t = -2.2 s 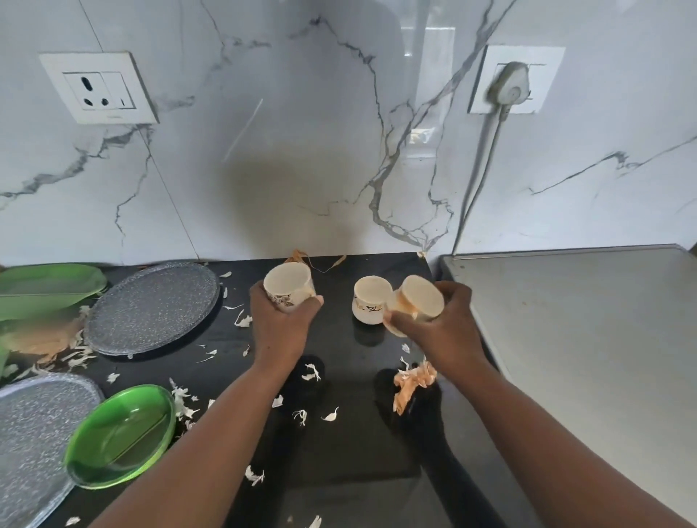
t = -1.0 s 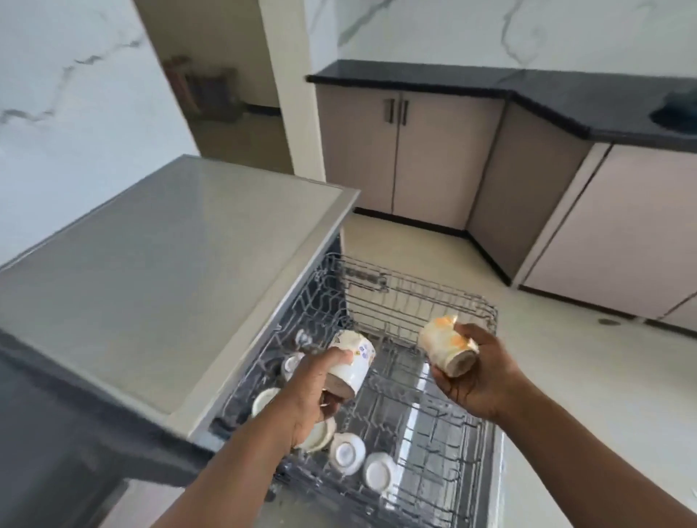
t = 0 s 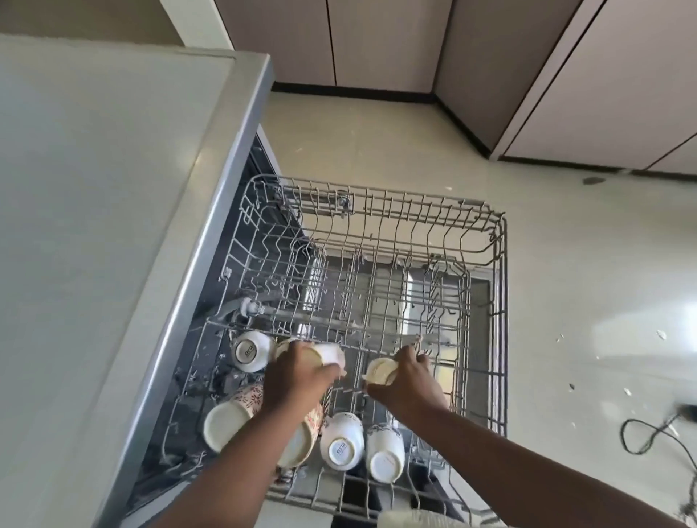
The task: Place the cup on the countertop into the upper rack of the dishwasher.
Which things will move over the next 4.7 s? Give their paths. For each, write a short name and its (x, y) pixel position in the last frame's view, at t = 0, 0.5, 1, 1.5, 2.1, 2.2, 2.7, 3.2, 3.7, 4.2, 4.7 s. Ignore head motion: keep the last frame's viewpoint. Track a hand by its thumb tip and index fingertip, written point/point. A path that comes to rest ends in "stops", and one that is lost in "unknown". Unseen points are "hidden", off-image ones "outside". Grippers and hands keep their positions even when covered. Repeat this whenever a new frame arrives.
white cup with dark floral band: (325, 358) (308, 342) (340, 365) (334, 361) (336, 362) (337, 362) (343, 363) (351, 363) (350, 364) stops
cream cup with orange patches: (382, 373) (367, 367) (381, 370) (383, 372) (379, 372) (379, 371) (381, 372) (384, 372) (385, 374) (385, 378) (391, 383)
left hand: (338, 365)/(312, 353) (316, 341)/(296, 341) (360, 361)/(327, 347) (353, 357)/(316, 350) (354, 363)/(316, 347) (355, 363)/(316, 347) (365, 364)/(327, 351) (375, 373)/(336, 348) (374, 375)/(336, 349) (371, 374)/(337, 350) (357, 380)/(336, 359)
right hand: (366, 386)/(395, 356) (346, 378)/(380, 351) (362, 389)/(394, 352) (368, 390)/(393, 357) (363, 388)/(395, 356) (362, 386)/(394, 356) (367, 386)/(396, 360) (368, 382)/(396, 358) (363, 392)/(397, 358) (367, 394)/(395, 347) (400, 364)/(419, 328)

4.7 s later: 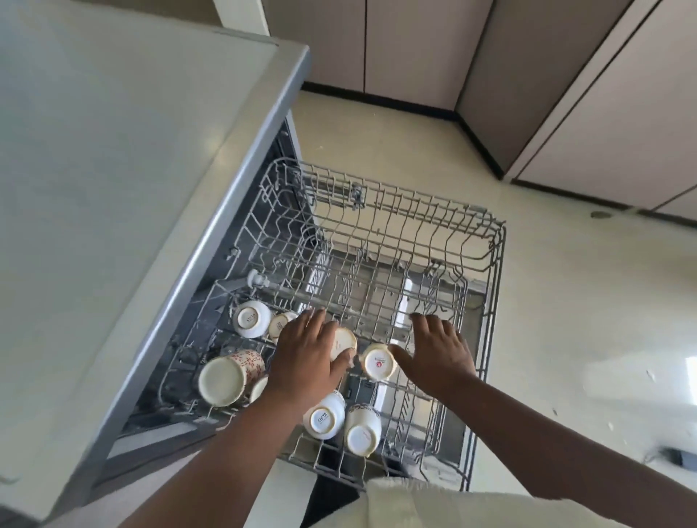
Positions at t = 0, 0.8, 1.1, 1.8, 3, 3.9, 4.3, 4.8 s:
rounded white cup with dark pattern: hidden outside outside outside outside (442, 432) (408, 444) (403, 447)
left hand: (348, 350)/(330, 331) outside outside outside outside (357, 458)/(321, 428) (357, 455)/(326, 418) (346, 468)/(315, 435)
right hand: (390, 342)/(411, 313) outside outside outside unknown

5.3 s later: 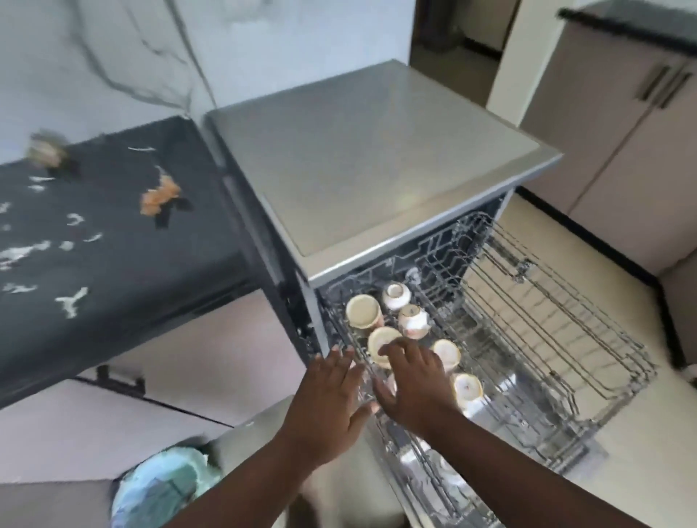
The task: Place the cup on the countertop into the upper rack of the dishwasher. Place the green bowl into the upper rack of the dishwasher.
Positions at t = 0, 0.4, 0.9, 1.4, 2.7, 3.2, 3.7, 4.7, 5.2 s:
green bowl: outside outside outside outside (268, 289) (545, 374) (537, 365) (519, 342) (522, 345)
left hand: (370, 404)/(361, 369) (180, 378)/(179, 344) outside outside (157, 322)/(174, 260) (475, 339)/(460, 293) (492, 315)/(485, 294) (495, 336)/(485, 325) (457, 405)/(425, 397)
right hand: (376, 382)/(382, 357) (180, 364)/(206, 314) outside outside (267, 251)/(208, 278) (584, 341)/(533, 362) (526, 325)/(570, 351) (513, 342)/(547, 341) (462, 399)/(480, 362)

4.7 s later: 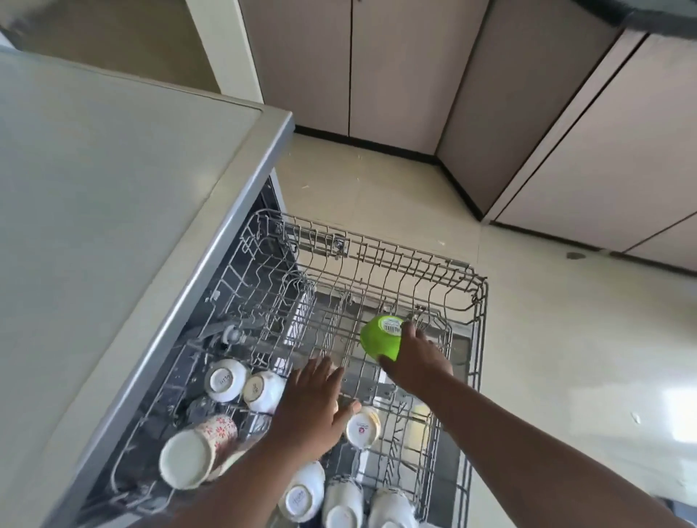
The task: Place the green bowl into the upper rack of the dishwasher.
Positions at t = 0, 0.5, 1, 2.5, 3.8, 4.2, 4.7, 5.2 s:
green bowl: (383, 337) (196, 279) stops
gray wire upper dishwasher rack: (321, 370) (321, 370) (321, 370) (321, 370) (309, 354) (255, 340) (205, 327) (150, 308)
left hand: (357, 398)/(343, 359) outside/(332, 518) outside outside (439, 488)/(416, 466) (366, 464)/(343, 446) (301, 430)/(265, 428) (248, 384)/(183, 398)
right hand: (378, 355)/(405, 325) (369, 503)/(361, 431) outside (571, 420)/(495, 366) (464, 359)/(435, 335) (407, 346)/(379, 317) (342, 345)/(312, 302) (276, 336)/(250, 280)

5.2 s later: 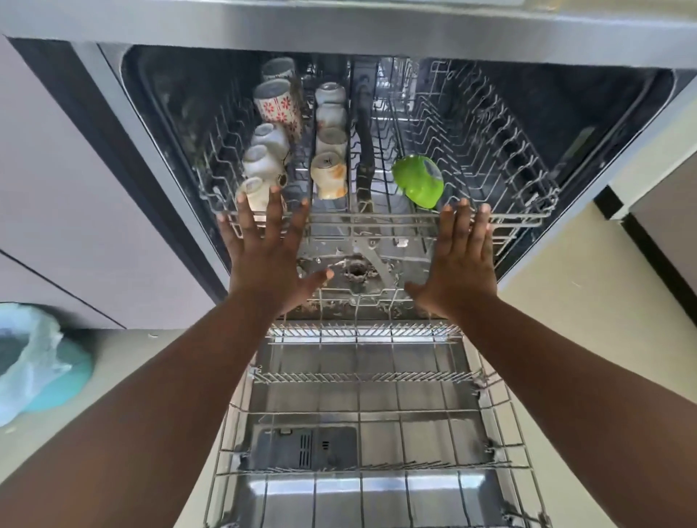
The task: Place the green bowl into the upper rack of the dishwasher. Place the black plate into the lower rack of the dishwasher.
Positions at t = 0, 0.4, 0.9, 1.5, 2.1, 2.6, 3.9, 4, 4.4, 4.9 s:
gray wire upper dishwasher rack: (372, 158) (373, 161) (371, 198) stops
left hand: (333, 265)/(300, 195) (337, 272)/(307, 196) (323, 475)/(264, 444) unknown
right hand: (399, 280)/(457, 204) (401, 285)/(456, 201) (474, 430)/(491, 374) outside unknown

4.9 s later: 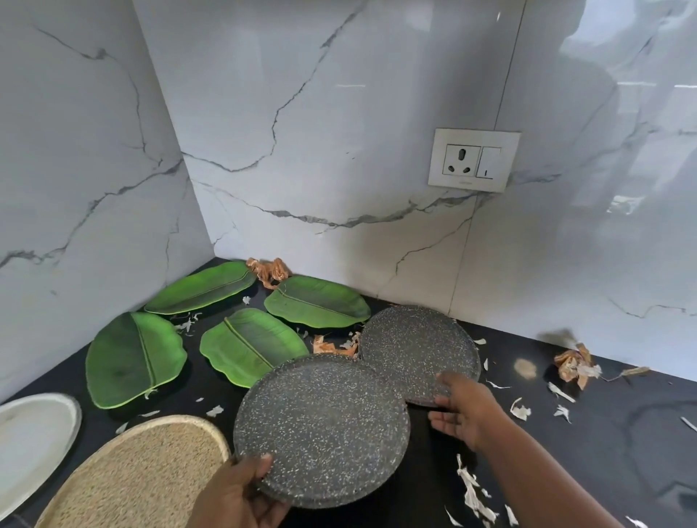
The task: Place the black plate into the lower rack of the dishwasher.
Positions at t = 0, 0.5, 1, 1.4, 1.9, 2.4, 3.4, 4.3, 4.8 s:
black speckled plate: (321, 430) (298, 451) (297, 508) outside hidden hidden hidden hidden outside
black speckled plate: (419, 354) (420, 349) (455, 355) outside hidden hidden hidden hidden hidden
left hand: (279, 458)/(279, 445) (244, 485)/(250, 466) outside/(234, 526) outside unknown
right hand: (434, 376)/(440, 387) (437, 378)/(461, 380) (490, 415)/(487, 409) outside unknown

